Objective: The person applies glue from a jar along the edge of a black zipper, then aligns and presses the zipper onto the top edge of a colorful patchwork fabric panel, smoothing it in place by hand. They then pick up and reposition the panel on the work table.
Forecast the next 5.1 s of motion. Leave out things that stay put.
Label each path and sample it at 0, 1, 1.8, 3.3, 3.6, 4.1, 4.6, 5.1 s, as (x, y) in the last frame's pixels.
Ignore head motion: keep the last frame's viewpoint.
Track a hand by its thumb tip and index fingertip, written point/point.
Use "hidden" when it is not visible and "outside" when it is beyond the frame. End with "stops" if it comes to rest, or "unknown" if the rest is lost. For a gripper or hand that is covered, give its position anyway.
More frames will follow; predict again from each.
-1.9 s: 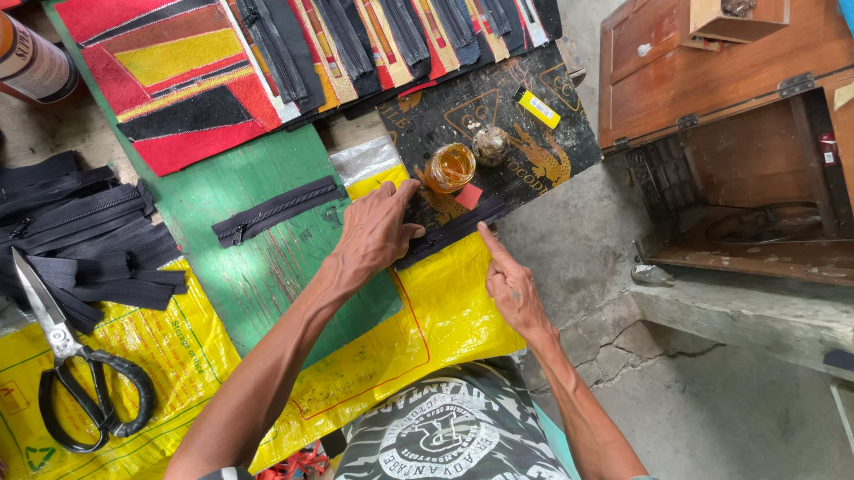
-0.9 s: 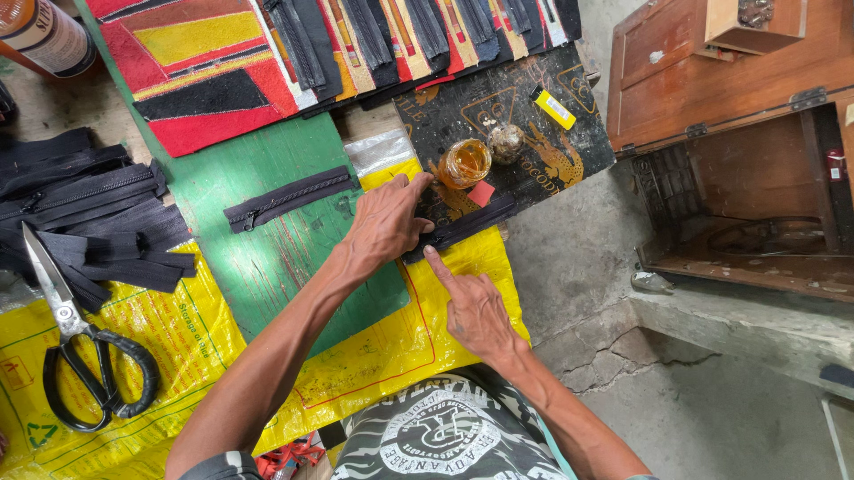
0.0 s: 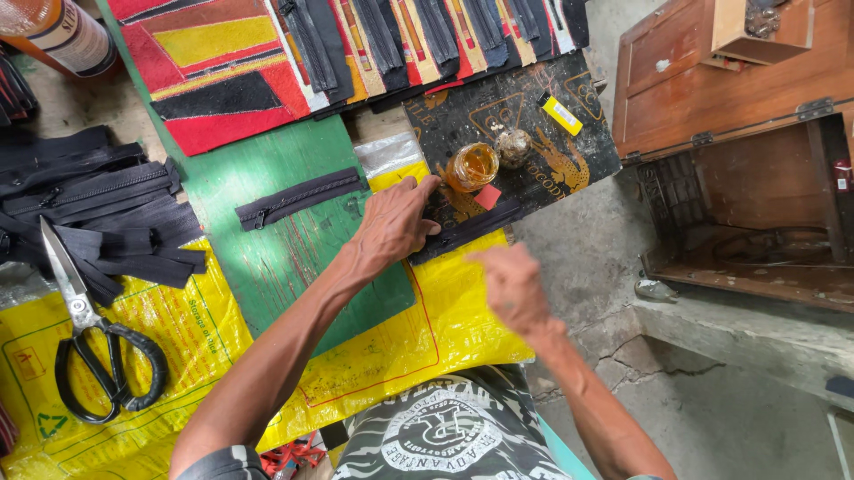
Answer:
right hand: (490, 264)/(465, 255) (546, 224)/(527, 205) (539, 241)/(525, 211) (513, 271)/(491, 230) (490, 283)/(461, 244) (459, 293)/(433, 258) (524, 199)/(496, 177) (524, 183)/(502, 186)

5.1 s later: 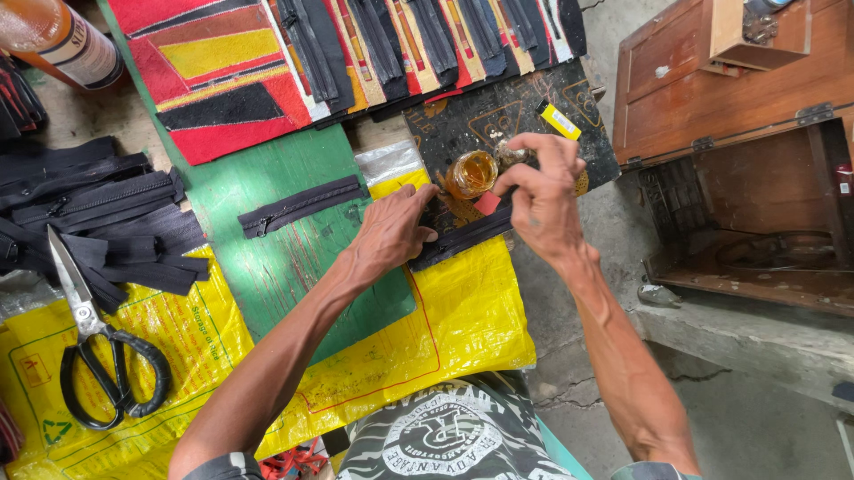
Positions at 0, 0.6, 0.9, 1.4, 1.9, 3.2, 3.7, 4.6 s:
black zipper: (467, 236) (468, 239) (469, 237) (468, 237) (457, 240) (481, 237) (484, 240) (448, 239)
left hand: (432, 238)/(433, 191) (435, 239)/(436, 188) (434, 238)/(437, 189) (432, 239)/(435, 195) (436, 242)/(443, 209) (462, 258)/(472, 233) (467, 264)/(478, 240) (420, 233)/(424, 224)
right hand: (523, 189)/(501, 192) (463, 302)/(443, 258) (461, 301)/(439, 268) (472, 297)/(450, 269) (472, 251)/(466, 214) (489, 237)/(516, 183) (497, 233)/(526, 197) (484, 220)/(520, 189)

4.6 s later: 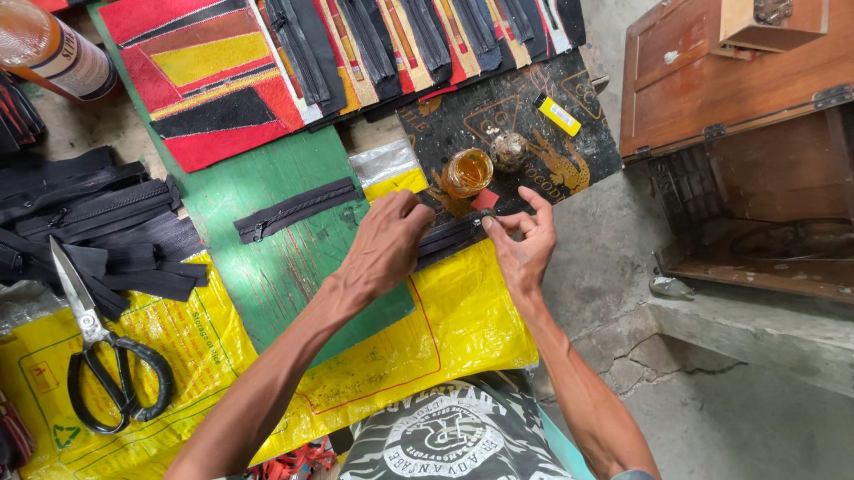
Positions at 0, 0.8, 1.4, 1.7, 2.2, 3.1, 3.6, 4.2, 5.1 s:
black zipper: (448, 237) (455, 240) (456, 240) (458, 238) (457, 236) (458, 239) (460, 239) stops
left hand: (420, 232)/(423, 223) (427, 254)/(424, 240) (429, 260)/(428, 237) (428, 259)/(434, 247) (413, 267)/(461, 243) (413, 271)/(458, 247) (412, 272)/(460, 245) (414, 276)/(462, 248) (421, 274)/(464, 248)
right hand: (485, 217)/(521, 184) (496, 216)/(524, 185) (498, 216)/(527, 184) (502, 217)/(532, 185) (503, 217)/(533, 180) (502, 216)/(548, 190) (508, 229)/(562, 204) (495, 226)/(553, 192) (505, 197)/(477, 178)

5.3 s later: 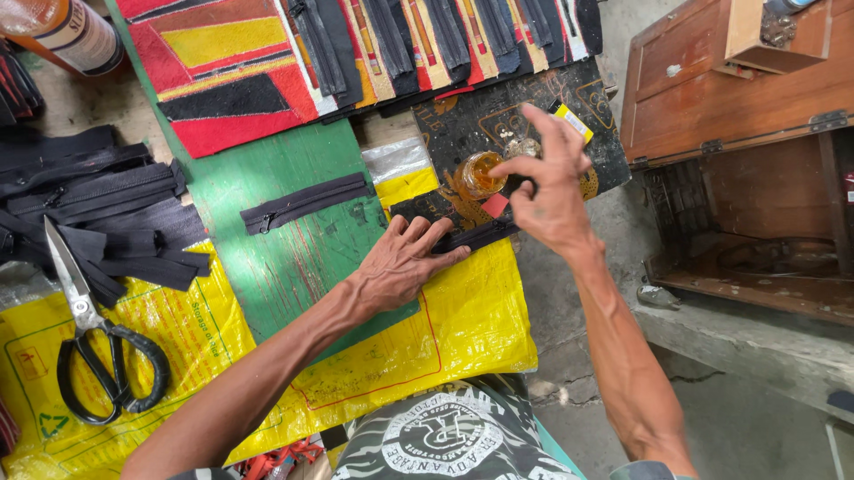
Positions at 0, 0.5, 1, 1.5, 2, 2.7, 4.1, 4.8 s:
left hand: (421, 271)/(466, 249) (419, 270)/(465, 248) (416, 270)/(463, 245) (411, 270)/(463, 247) (415, 266)/(466, 244) (425, 262)/(449, 204) (417, 253)/(440, 184) (414, 251)/(435, 182)
right hand: (525, 197)/(494, 178) (528, 216)/(503, 196) (517, 282)/(522, 229) (522, 261)/(527, 204) (506, 295)/(514, 235) (502, 297)/(497, 236) (459, 310)/(431, 268) (524, 203)/(488, 176)

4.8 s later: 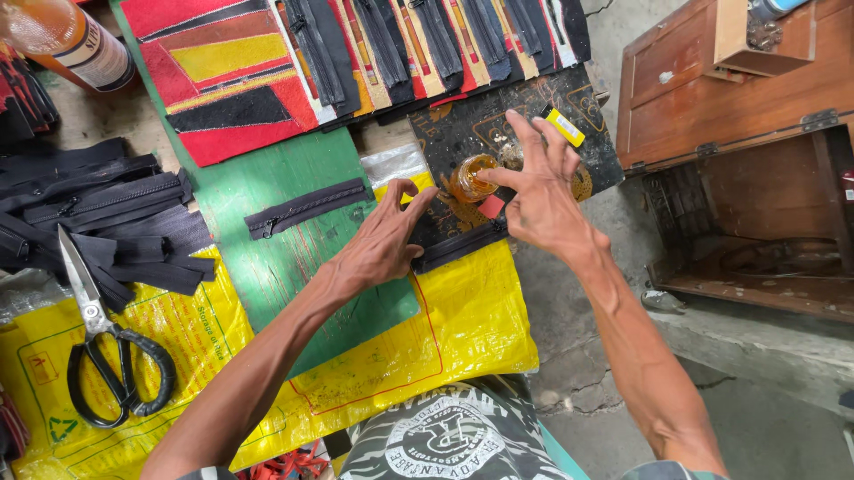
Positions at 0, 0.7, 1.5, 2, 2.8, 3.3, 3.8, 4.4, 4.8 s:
right hand: (521, 205)/(485, 181) (536, 219)/(494, 187) (502, 295)/(487, 242) (458, 309)/(427, 269) (542, 283)/(513, 236) (546, 279)/(523, 236) (546, 280)/(511, 233) (527, 288)/(509, 236) (529, 272)/(507, 248)

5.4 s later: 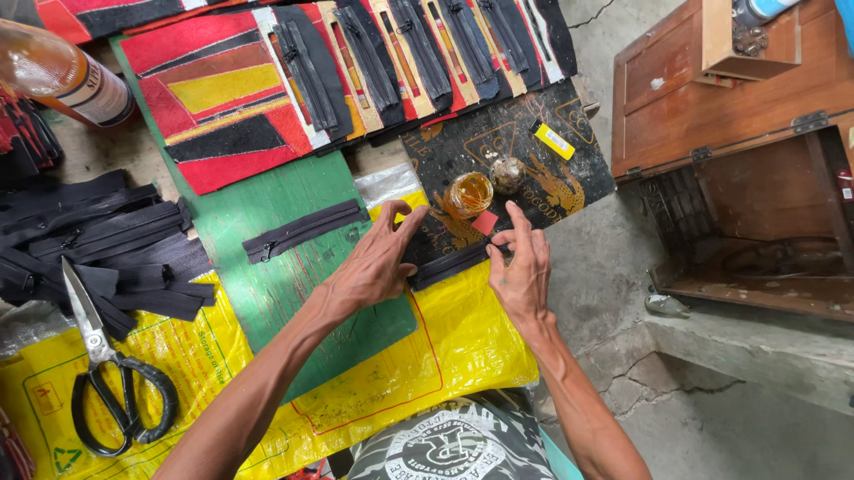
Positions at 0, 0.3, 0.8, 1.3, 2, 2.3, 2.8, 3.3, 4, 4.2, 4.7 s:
black zipper: (456, 263) (454, 263) (467, 262) (584, 110) (533, 30) (534, 21) stops
glass jar of amber glue: (468, 195) (468, 195) (468, 195) (468, 195) (468, 195) (470, 204) (450, 209) (448, 252) (440, 247) (436, 243) (418, 250)
glue-crusted round jar lid: (507, 173) (507, 173) (507, 173) (507, 173) (507, 173) (507, 173) (497, 180) (474, 219) (461, 220) (449, 217) (436, 207)
left hand: (408, 273)/(424, 206) (407, 274)/(423, 208) (420, 280)/(430, 214) (520, 282)/(496, 211) (462, 257)/(435, 187) (470, 252)/(463, 192) (456, 238)/(445, 183) (472, 284)/(473, 252) (465, 254)/(440, 212) (461, 248)/(431, 209) (455, 249)/(418, 215)
right hand: (492, 251)/(511, 201) (494, 251)/(511, 199) (509, 247)/(538, 221) (617, 73)/(659, 40) outside (536, 85)/(541, 42) (496, 210)/(511, 123) (484, 244)/(464, 151) (455, 189)/(470, 152) (469, 197)/(470, 136) (447, 241)/(456, 204)

